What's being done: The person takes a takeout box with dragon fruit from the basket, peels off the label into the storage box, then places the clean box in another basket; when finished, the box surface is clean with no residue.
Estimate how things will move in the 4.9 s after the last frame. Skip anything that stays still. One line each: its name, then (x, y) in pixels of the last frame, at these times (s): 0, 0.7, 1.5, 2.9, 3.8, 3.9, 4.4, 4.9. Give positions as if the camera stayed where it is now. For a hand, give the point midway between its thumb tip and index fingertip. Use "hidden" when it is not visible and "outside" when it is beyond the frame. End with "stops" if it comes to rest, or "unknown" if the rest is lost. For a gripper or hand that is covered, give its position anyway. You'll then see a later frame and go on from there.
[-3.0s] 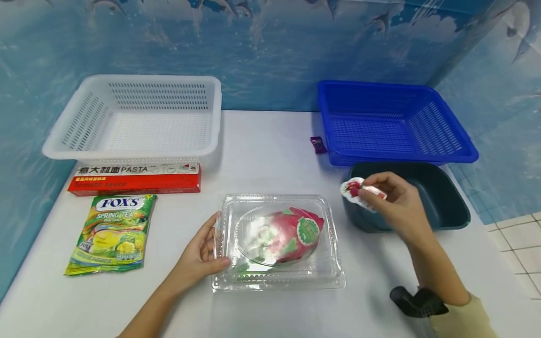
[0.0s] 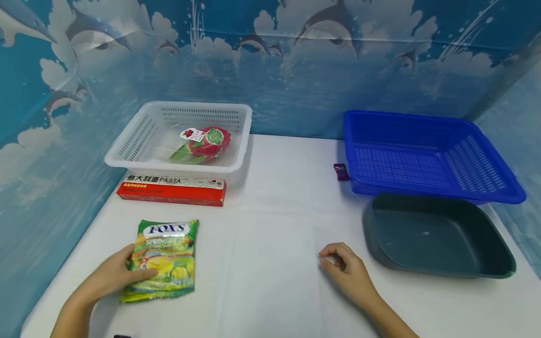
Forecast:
green Fox's candy bag: (206, 213) (307, 176) (311, 172) stops
right hand: (328, 257) (329, 259) (391, 175) (393, 141) (382, 147) stops

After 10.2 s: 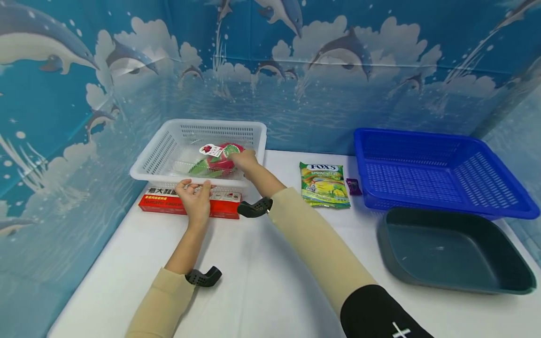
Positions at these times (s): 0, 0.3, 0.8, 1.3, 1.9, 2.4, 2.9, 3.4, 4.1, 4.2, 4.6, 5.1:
clear takeout box with dragon fruit: (212, 160) (211, 158) (210, 156) (211, 155) (217, 152) (221, 147) (232, 148) (256, 158) (297, 189) (301, 195) (308, 214) (311, 232)
right hand: (247, 154) (245, 153) (241, 144) (244, 142) (256, 138) (268, 131) (284, 134) (313, 146) (356, 181) (362, 188) (371, 209) (372, 226)

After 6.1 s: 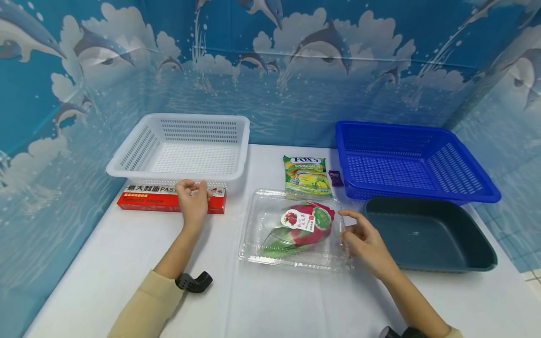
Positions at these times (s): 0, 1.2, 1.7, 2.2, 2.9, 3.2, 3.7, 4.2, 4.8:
white and red fruit label: (298, 221) (298, 221) (296, 222) (297, 221) (314, 209) (326, 211) (354, 213) (375, 216) (391, 227)
left hand: (208, 182) (259, 217) stops
right hand: (350, 223) (321, 218) (320, 221) (318, 213) (339, 200) (351, 202) (379, 204) (402, 207) (414, 217)

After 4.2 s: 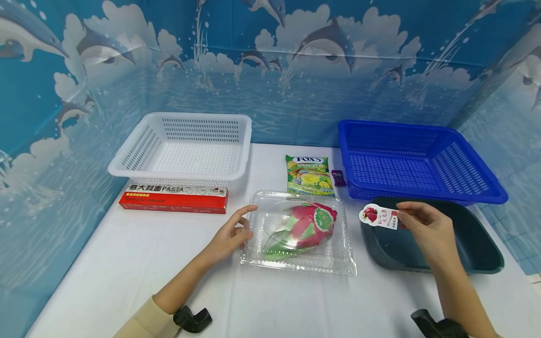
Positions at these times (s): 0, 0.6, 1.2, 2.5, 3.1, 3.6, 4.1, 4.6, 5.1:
clear takeout box with dragon fruit: (298, 231) (298, 231) (298, 231) (302, 228) (292, 224) (299, 205) (322, 185) (351, 165) (391, 146)
white and red fruit label: (379, 217) (395, 228) (393, 239) stops
left hand: (263, 221) (263, 221) (264, 220) (268, 220) (259, 214) (261, 194) (279, 171) (307, 150) (345, 131)
right hand: (406, 208) (418, 218) (408, 227) (420, 212) (441, 196) (440, 191) stops

